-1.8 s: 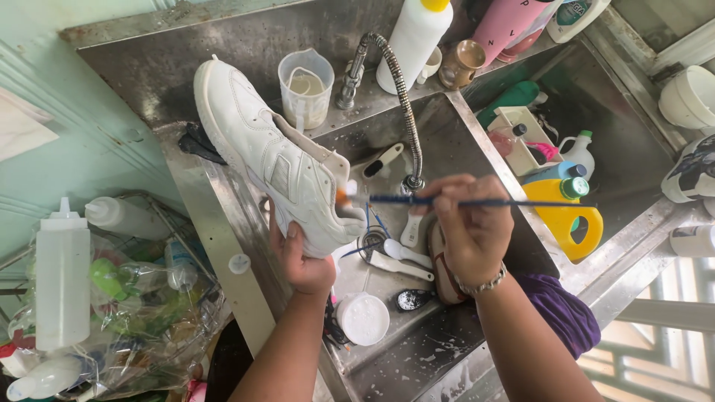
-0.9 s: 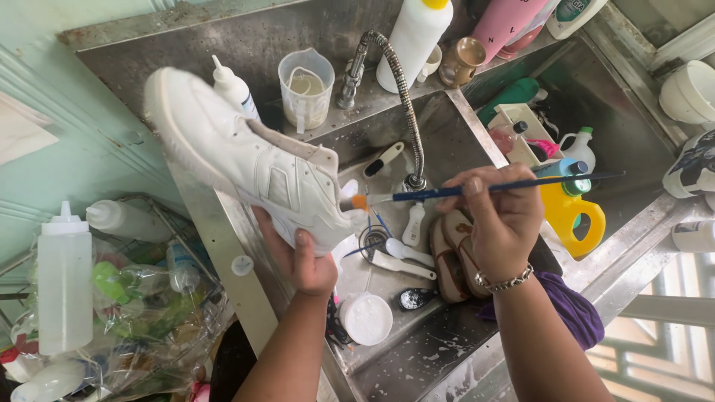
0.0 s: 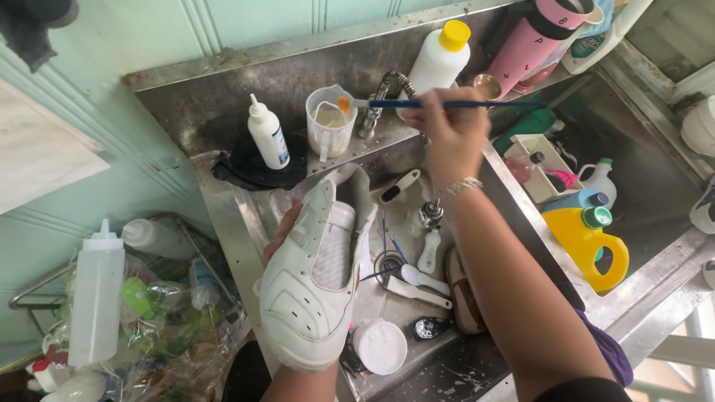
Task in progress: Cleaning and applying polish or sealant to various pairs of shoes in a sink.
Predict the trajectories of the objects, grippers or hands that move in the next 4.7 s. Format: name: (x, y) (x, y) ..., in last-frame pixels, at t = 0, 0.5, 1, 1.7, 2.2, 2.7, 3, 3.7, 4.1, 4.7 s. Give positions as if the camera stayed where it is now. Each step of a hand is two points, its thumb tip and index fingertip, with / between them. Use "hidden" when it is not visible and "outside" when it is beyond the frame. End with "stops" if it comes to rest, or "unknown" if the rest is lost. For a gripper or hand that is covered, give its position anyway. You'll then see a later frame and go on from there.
white sneaker: (316, 268) (311, 270) (324, 269) (315, 264) (311, 255) (310, 257) (309, 263) (311, 261) (365, 226) (359, 225)
blue paintbrush with orange bristles: (441, 104) (483, 158) (456, 207) (416, 121) (413, 97) (464, 145) (471, 162) (432, 241) (408, 255) (376, 275)
beige espadrille with brown sole: (463, 293) (463, 293) (463, 293) (463, 293) (463, 293) (463, 293) (463, 293) (463, 293) (463, 293) (495, 272)
left hand: (355, 251)/(307, 210) (337, 243)/(304, 217) (339, 252)/(305, 236) (312, 250)/(284, 241) (309, 231)/(276, 225) (323, 235)/(281, 234) (314, 242)/(280, 238) (355, 234)/(315, 202) (392, 272)/(387, 237) (353, 226)/(357, 227)
right hand: (430, 96)/(435, 99) (470, 149)/(478, 153) (421, 198)/(425, 195) (396, 120)/(402, 117) (394, 94)/(401, 93) (442, 141)/(452, 142) (450, 161)/(463, 158) (434, 241)/(438, 239) (446, 293)/(440, 275) (481, 290)/(483, 287)

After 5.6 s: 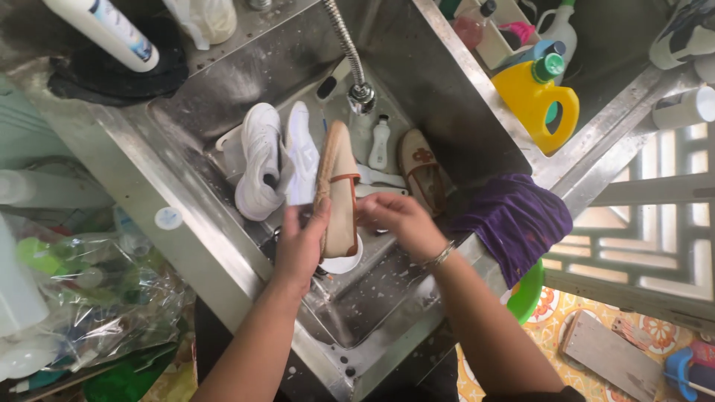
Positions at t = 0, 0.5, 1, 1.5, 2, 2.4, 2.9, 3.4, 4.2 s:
beige espadrille with brown sole: (337, 190) (218, 122) (181, 86) (88, 44) (215, 86) (271, 103) (341, 110) (343, 71) (362, 125)
white scrub brush with blue bristles: (380, 178) (380, 178) (356, 171) (371, 133) outside (374, 156) (393, 130) (410, 67) outside
left hand: (326, 205)/(324, 210) (280, 193)/(246, 159) (272, 186)/(238, 152) (274, 183)/(238, 151) (287, 172)/(259, 150) (303, 170)/(274, 151) (341, 143)/(322, 129) (341, 103)/(347, 99) (374, 149)/(366, 143)
right hand: (370, 205)/(358, 204) (370, 175)/(366, 167) (348, 185)/(362, 156) (371, 133)/(377, 100) (302, 14)/outside (366, 112)/(357, 110) (384, 87)/(382, 91) (387, 63)/(402, 44) outside

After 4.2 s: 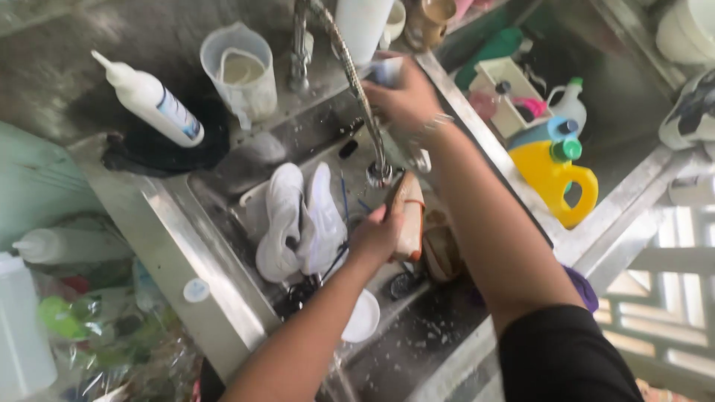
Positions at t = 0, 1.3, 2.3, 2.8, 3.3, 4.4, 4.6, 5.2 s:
beige espadrille with brown sole: (407, 217) outside outside outside outside outside outside outside
white scrub brush with blue bristles: (393, 84) (466, 327) outside (481, 396) outside (486, 396) outside outside
left hand: (401, 213)/(392, 205) outside outside outside outside outside outside outside
right hand: (365, 87)/(376, 63) (468, 364)/(467, 316) outside outside/(474, 401) outside outside outside outside

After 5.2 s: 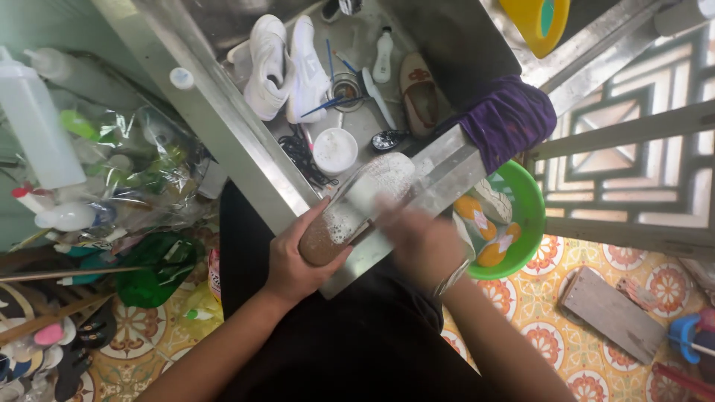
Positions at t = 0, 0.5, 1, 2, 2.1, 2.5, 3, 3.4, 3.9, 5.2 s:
white scrub brush with blue bristles: (370, 201) (340, 227) (343, 212) (386, 183) (336, 227) (361, 211) (427, 168) (389, 203) (430, 172) (392, 179)
left hand: (348, 248)/(321, 200) (341, 250)/(322, 197) (341, 250)/(321, 198) (339, 252)/(324, 203) stops
right hand: (391, 230)/(377, 214) (368, 241)/(354, 231) (368, 245)/(349, 233) (382, 225)/(372, 205) (378, 237)/(363, 218) (385, 223)/(378, 201) (415, 199)/(418, 174) (398, 225)/(397, 202) (419, 205)/(424, 184) (400, 203)/(395, 190)

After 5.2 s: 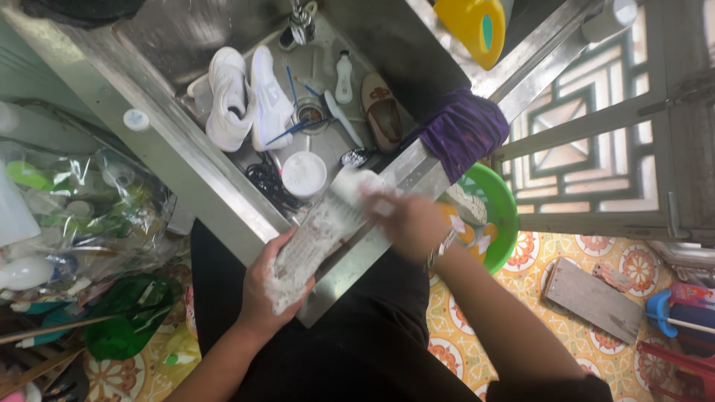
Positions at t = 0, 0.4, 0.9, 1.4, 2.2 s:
white scrub brush with blue bristles: (362, 194) (338, 207) (373, 181) (384, 175) (323, 228)
right hand: (373, 216)/(366, 205) (372, 216)/(360, 210) (377, 210)/(370, 193) (387, 198)/(383, 185) (360, 244)/(344, 222)

